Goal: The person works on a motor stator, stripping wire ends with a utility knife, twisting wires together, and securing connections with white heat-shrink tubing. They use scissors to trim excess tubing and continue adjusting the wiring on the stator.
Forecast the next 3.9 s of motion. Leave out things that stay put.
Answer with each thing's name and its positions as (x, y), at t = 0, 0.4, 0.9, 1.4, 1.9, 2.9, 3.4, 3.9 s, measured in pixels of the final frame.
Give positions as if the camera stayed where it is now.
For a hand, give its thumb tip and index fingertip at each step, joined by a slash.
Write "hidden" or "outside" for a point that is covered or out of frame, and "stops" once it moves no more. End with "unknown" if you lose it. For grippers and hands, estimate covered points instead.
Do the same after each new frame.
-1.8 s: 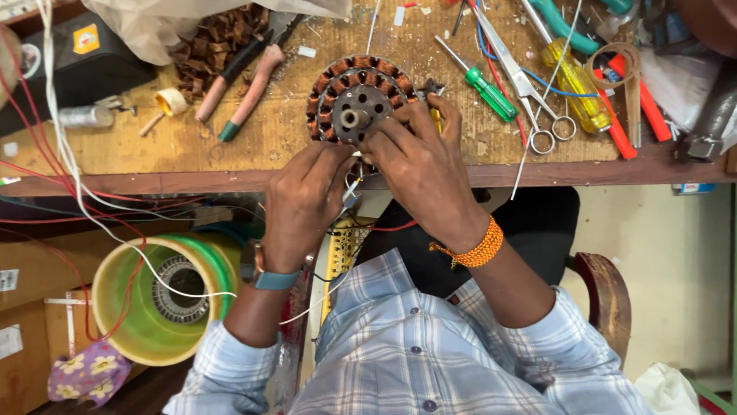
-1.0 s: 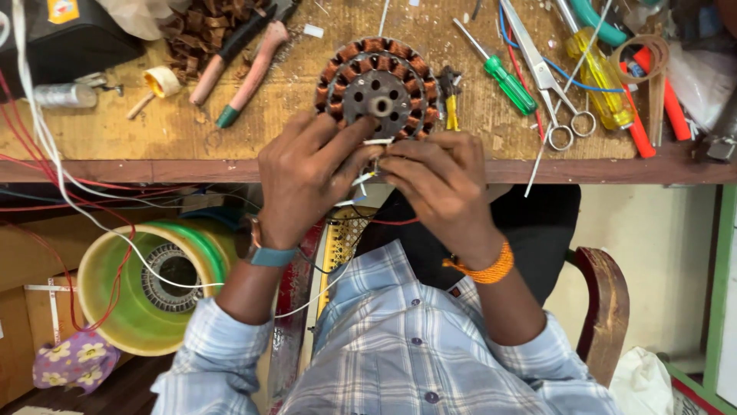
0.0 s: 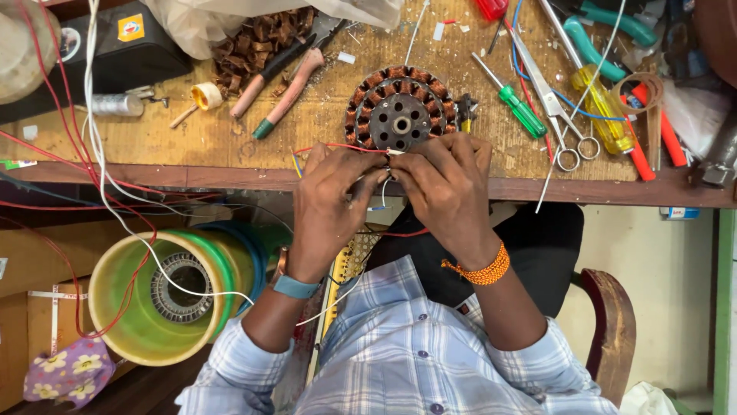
left hand: (382, 173)/(377, 162) (386, 172)/(383, 161) (371, 196)/(370, 184) (385, 188)/(384, 180) (383, 189)/(381, 180) (376, 194)/(375, 187) (381, 188)/(373, 170) (369, 199)/(364, 181)
right hand: (395, 171)/(399, 161) (390, 173)/(400, 164) (392, 180)/(397, 176) (406, 179)/(411, 177) (406, 181)/(411, 182) (446, 176)/(446, 165) (408, 200)/(407, 185) (382, 196)/(384, 183)

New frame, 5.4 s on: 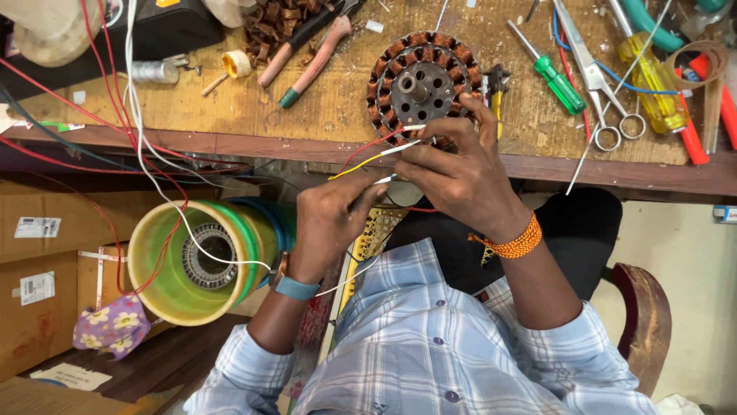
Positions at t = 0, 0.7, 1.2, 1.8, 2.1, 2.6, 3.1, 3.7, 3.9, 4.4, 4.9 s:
left hand: (384, 188)/(379, 175) (385, 175)/(389, 181) (387, 179)/(386, 165) (414, 155)/(411, 141) (416, 157)/(416, 144) (422, 154)/(419, 144) (420, 151)/(422, 138) (431, 159)/(436, 147) (428, 155)/(437, 143) (435, 154)/(448, 131) (484, 215)/(500, 197)
right hand: (408, 175)/(397, 169) (405, 180)/(404, 176) (404, 178)/(396, 169) (590, 195)/(598, 181) (595, 217)/(591, 201) (590, 242)/(581, 230) (583, 257)/(571, 242) (623, 267)/(601, 251) (632, 275)/(602, 259) (652, 232)/(623, 235) (662, 160)/(696, 137)

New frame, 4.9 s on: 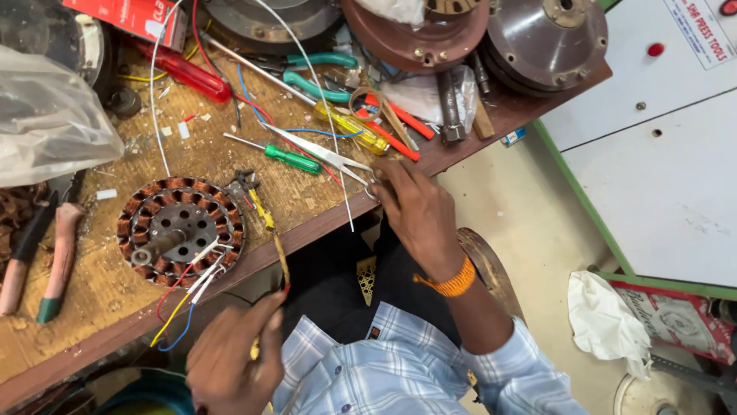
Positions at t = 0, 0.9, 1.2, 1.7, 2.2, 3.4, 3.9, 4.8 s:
steel scissors: (330, 158) (465, 226) (540, 212) (561, 235) (470, 172) (546, 221) (510, 211) (407, 159)
tan and green paper strip: (395, 123) hidden hidden hidden (400, 165) (469, 210) (441, 253) (384, 223)
brown tape roll: (366, 104) hidden hidden hidden (387, 197) hidden hidden hidden
left hand: (277, 310)/(275, 291) (410, 110)/(413, 105) (409, 124)/(420, 118) (423, 118)/(431, 107) (400, 176)/(354, 118) unknown
right hand: (374, 186)/(378, 163) (472, 264)/(468, 240) (499, 246)/(514, 220) (524, 254)/(533, 239) (450, 200)/(441, 164) (491, 225)/(505, 217) (443, 271)/(457, 247) (389, 248)/(389, 214)

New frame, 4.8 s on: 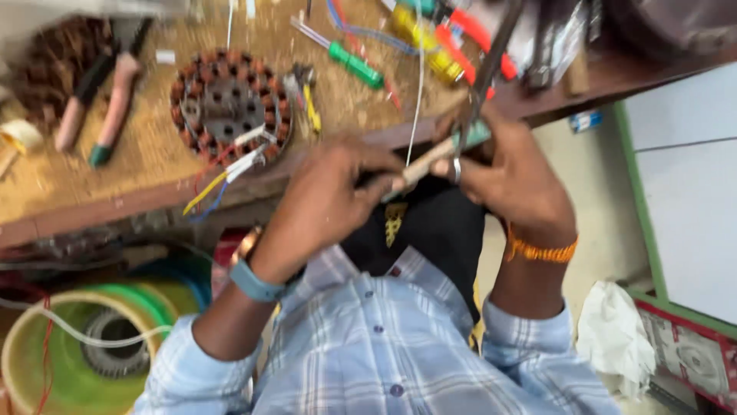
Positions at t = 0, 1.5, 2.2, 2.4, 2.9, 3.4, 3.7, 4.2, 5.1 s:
steel scissors: (481, 90) (401, 203) (410, 207) (407, 207) (414, 205) (416, 212) (419, 229) (421, 209) (440, 162)
tan and green paper strip: (435, 156) (372, 112) (379, 123) (378, 121) (388, 123) (396, 131) (408, 155) (410, 142) (343, 118)
left hand: (388, 187)/(392, 175) (376, 142)/(380, 145) (384, 146)/(387, 152) (384, 147)/(384, 152) (391, 152)/(395, 159) (395, 159)/(401, 159) (385, 180)/(390, 185) (366, 158)/(367, 153) (354, 78)/(346, 74)
right hand: (438, 174)/(448, 139) (396, 268)/(377, 219) (418, 272)/(388, 227) (410, 267)/(385, 224) (413, 265)/(396, 235) (411, 264)/(401, 248) (424, 290)/(409, 264) (430, 266)/(421, 252) (439, 196)/(427, 177)

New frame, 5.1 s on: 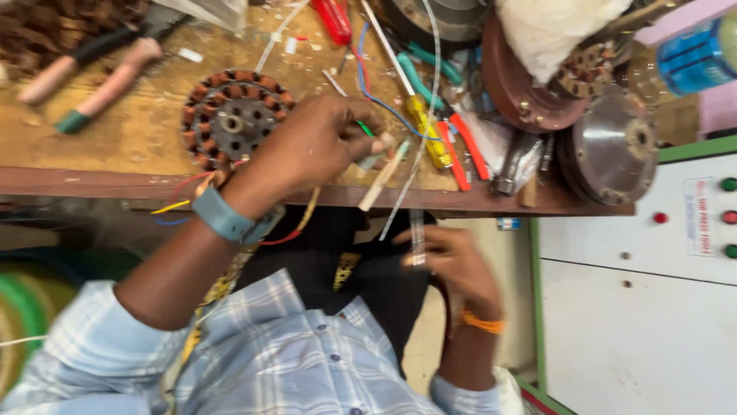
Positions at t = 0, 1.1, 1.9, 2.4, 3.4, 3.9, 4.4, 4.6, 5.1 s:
steel scissors: (417, 231) (438, 107) stops
left hand: (385, 144)/(377, 137) (218, 227)/(198, 205) (217, 172)/(222, 139) (216, 178)/(212, 149) (237, 185)/(227, 152) (236, 180)/(228, 149) (229, 183)/(226, 155) (230, 181)/(233, 138) (235, 172)/(247, 140)
right hand: (412, 261)/(404, 241) (341, 170)/(323, 152) (244, 154)/(259, 79) (262, 148)/(253, 103) (271, 161)/(269, 139) (260, 171)/(258, 148) (254, 162)/(255, 148) (262, 163)/(259, 145) (266, 164)/(267, 148)

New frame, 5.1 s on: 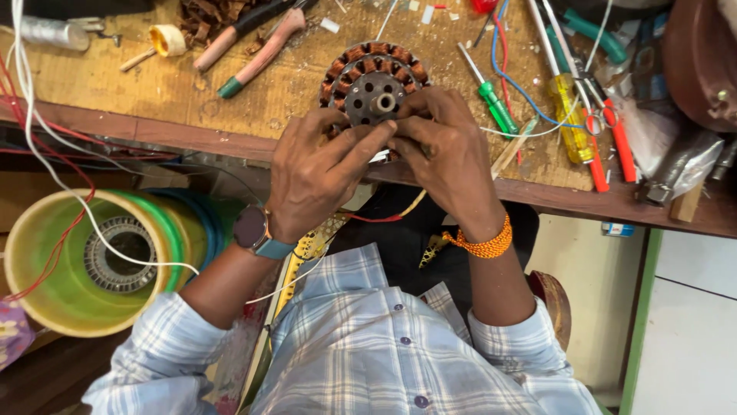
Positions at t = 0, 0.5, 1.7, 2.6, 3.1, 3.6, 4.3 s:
copper-wound motor stator with lead wires: (375, 97) (380, 92) (368, 99) (357, 100) (355, 104) (352, 105) (363, 96)
left hand: (368, 149)/(391, 121) (383, 149)/(383, 121) (363, 155)/(369, 130) (361, 156)/(364, 144) (350, 156)/(354, 134) (353, 155)/(349, 135) (363, 146)/(349, 107)
right hand: (396, 144)/(401, 127) (405, 131)/(406, 117) (397, 140)/(399, 131) (375, 171)/(384, 148) (380, 148)/(380, 141) (380, 149)/(383, 139) (389, 135)/(384, 122)

